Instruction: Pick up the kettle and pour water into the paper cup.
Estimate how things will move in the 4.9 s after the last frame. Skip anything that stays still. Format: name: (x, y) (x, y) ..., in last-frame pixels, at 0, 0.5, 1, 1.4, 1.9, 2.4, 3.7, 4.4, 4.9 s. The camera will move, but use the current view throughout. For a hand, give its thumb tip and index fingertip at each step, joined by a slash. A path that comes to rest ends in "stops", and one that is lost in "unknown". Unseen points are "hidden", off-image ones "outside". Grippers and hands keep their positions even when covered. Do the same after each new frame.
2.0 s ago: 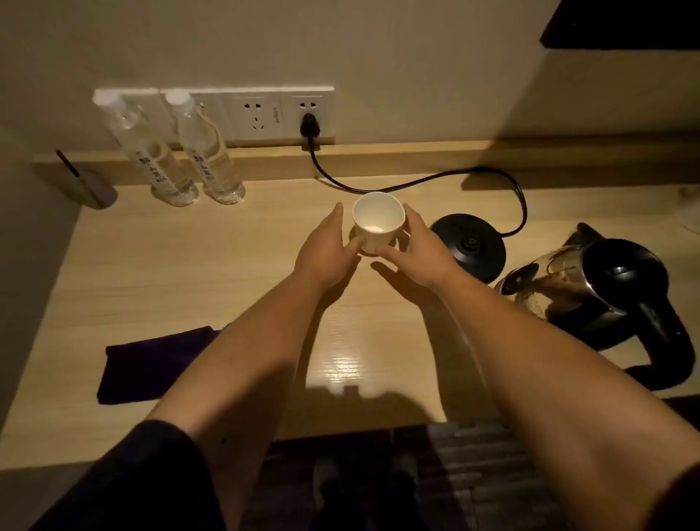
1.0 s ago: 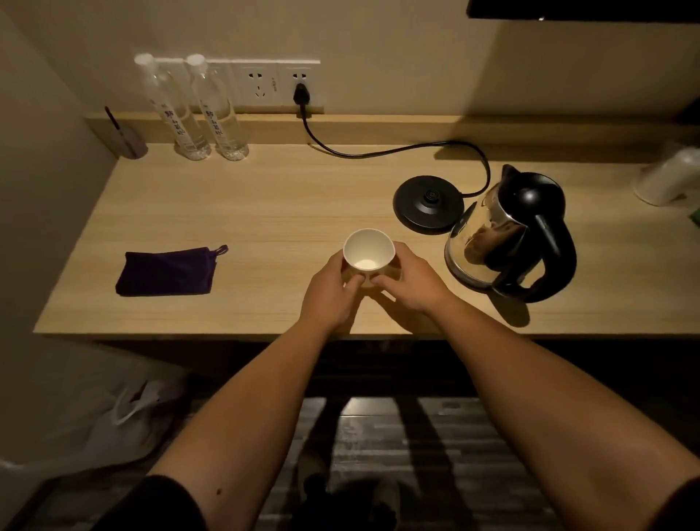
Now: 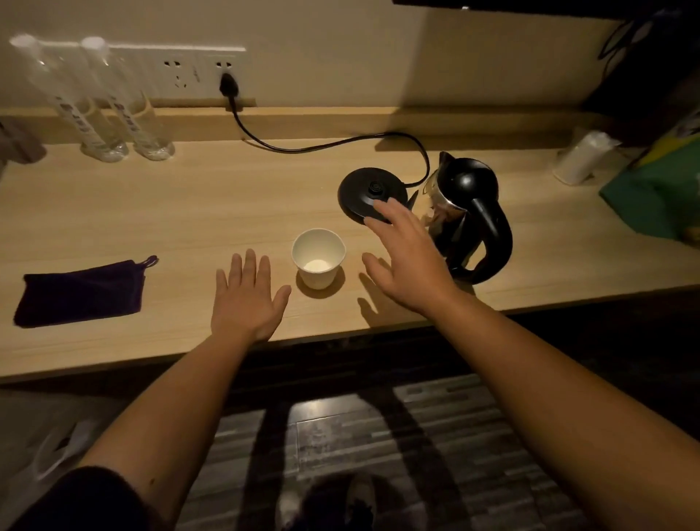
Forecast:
steel kettle with black handle: (462, 217) (446, 220) (448, 233) (417, 260) (415, 260) (416, 250) (415, 239) (415, 237) (417, 233)
right hand: (365, 253)/(367, 216) (465, 224)/(486, 223) (479, 228)/(498, 209) (416, 250)/(423, 223) (379, 240)/(389, 211) (363, 229)/(376, 202) (343, 221)/(361, 196) (343, 220)/(362, 195) (343, 214)/(363, 189)

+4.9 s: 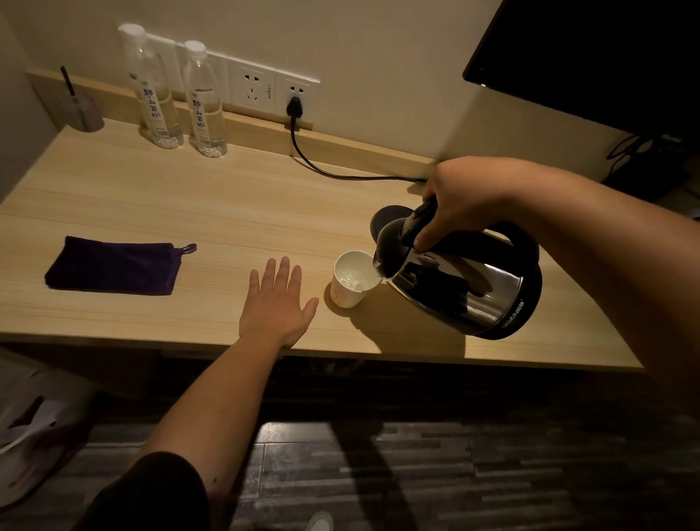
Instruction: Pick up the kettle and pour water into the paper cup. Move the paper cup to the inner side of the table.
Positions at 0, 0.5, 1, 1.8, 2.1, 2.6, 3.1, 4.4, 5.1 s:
white paper cup: (354, 278) (354, 278) (354, 278) (354, 278) (354, 278) (349, 268) (315, 191) (307, 171) (307, 171)
steel kettle with black handle: (459, 273) (461, 270) (447, 293) (486, 279) stops
left hand: (314, 295)/(295, 262) (314, 295)/(295, 262) (315, 295)/(296, 263) (315, 295)/(295, 263) (315, 288)/(297, 259) (332, 283)/(333, 264) (299, 208)/(301, 182) (310, 263)/(295, 237) (311, 271)/(294, 242)
right hand: (409, 242)/(426, 224) (412, 239)/(429, 221) (478, 282)/(486, 269) (513, 287)/(534, 281) (410, 329)/(419, 300) (347, 296)/(353, 265) (310, 211)/(319, 188) (345, 223)/(348, 197) (502, 294)/(523, 261)

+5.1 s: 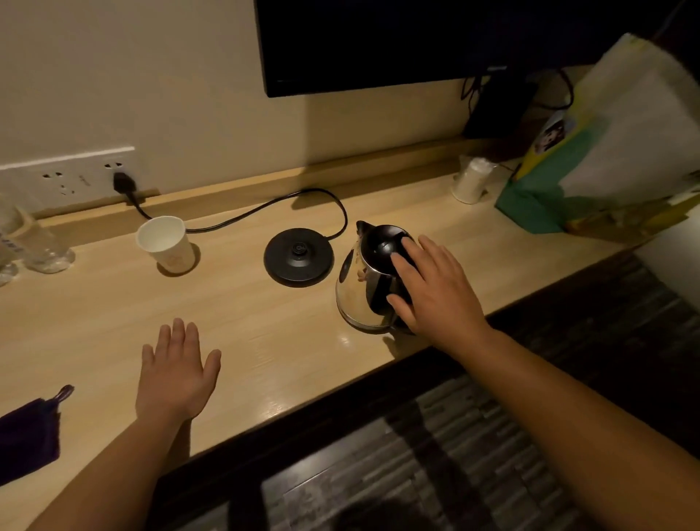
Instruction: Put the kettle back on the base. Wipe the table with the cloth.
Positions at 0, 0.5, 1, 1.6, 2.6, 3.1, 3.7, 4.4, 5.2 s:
steel kettle with black handle: (375, 276) (372, 273) (308, 226) (298, 224) (306, 232) stops
purple cloth: (24, 440) (24, 440) (24, 440) (24, 440) (24, 440) (24, 440) (24, 440) outside outside
left hand: (213, 349)/(187, 325) (211, 348)/(184, 323) (210, 347)/(186, 321) (212, 347)/(186, 322) (208, 343)/(168, 316) (120, 391)/(54, 363) outside outside outside
right hand: (393, 299)/(399, 256) (398, 284)/(411, 247) (327, 226)/(340, 191) (313, 219)/(323, 186) (260, 315)/(269, 273) (195, 349)/(205, 295) outside outside outside

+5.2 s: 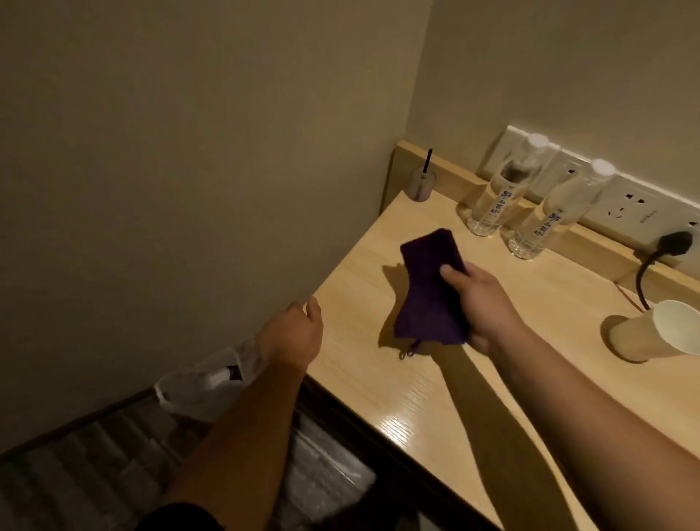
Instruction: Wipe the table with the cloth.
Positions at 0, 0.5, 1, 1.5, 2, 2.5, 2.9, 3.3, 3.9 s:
purple cloth: (433, 289) (391, 244) (392, 438) (511, 282) (460, 272) (505, 520) (601, 446) (531, 284) outside
left hand: (312, 297)/(299, 308) (310, 298)/(301, 317) (311, 298)/(296, 310) (331, 311)/(301, 293) (332, 315)/(302, 298) (337, 315)/(302, 296) (414, 350)/(382, 321) (416, 354)/(384, 323) (416, 360)/(383, 329)
right hand: (439, 269)/(428, 267) (373, 258)/(371, 235) (364, 467)/(352, 423) (513, 270)/(498, 259) (444, 284)/(438, 258) outside/(459, 498) (637, 422)/(605, 416) (516, 294)/(512, 267) outside/(550, 509)

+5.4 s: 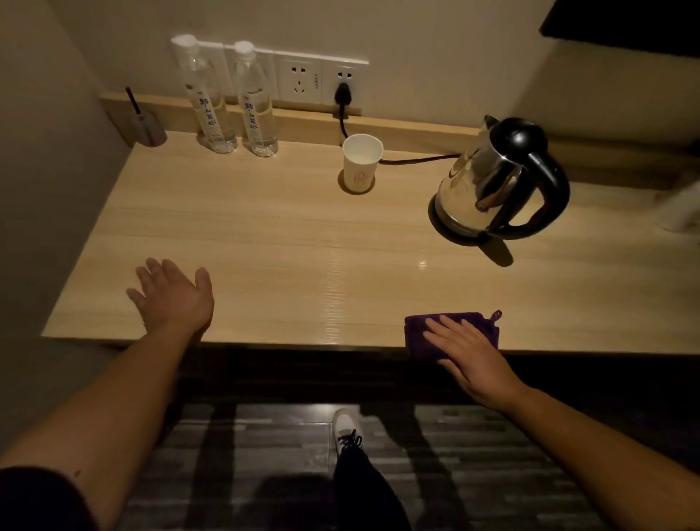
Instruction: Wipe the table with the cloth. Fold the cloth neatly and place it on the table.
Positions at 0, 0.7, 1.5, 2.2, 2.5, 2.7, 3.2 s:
purple cloth: (450, 336) (327, 438) (269, 281) (213, 191) (223, 246) stops
left hand: (198, 270)/(160, 265) (287, 411)/(290, 314) (212, 268)/(221, 261) (174, 201)/(167, 204) (179, 265)/(200, 251) (181, 295)/(195, 258) (203, 277)/(204, 242)
right hand: (438, 361)/(423, 332) (323, 417)/(299, 397) (312, 281)/(296, 269) (259, 199)/(253, 191) (249, 258)/(252, 259) (248, 291)/(259, 272) (221, 281)/(241, 243)

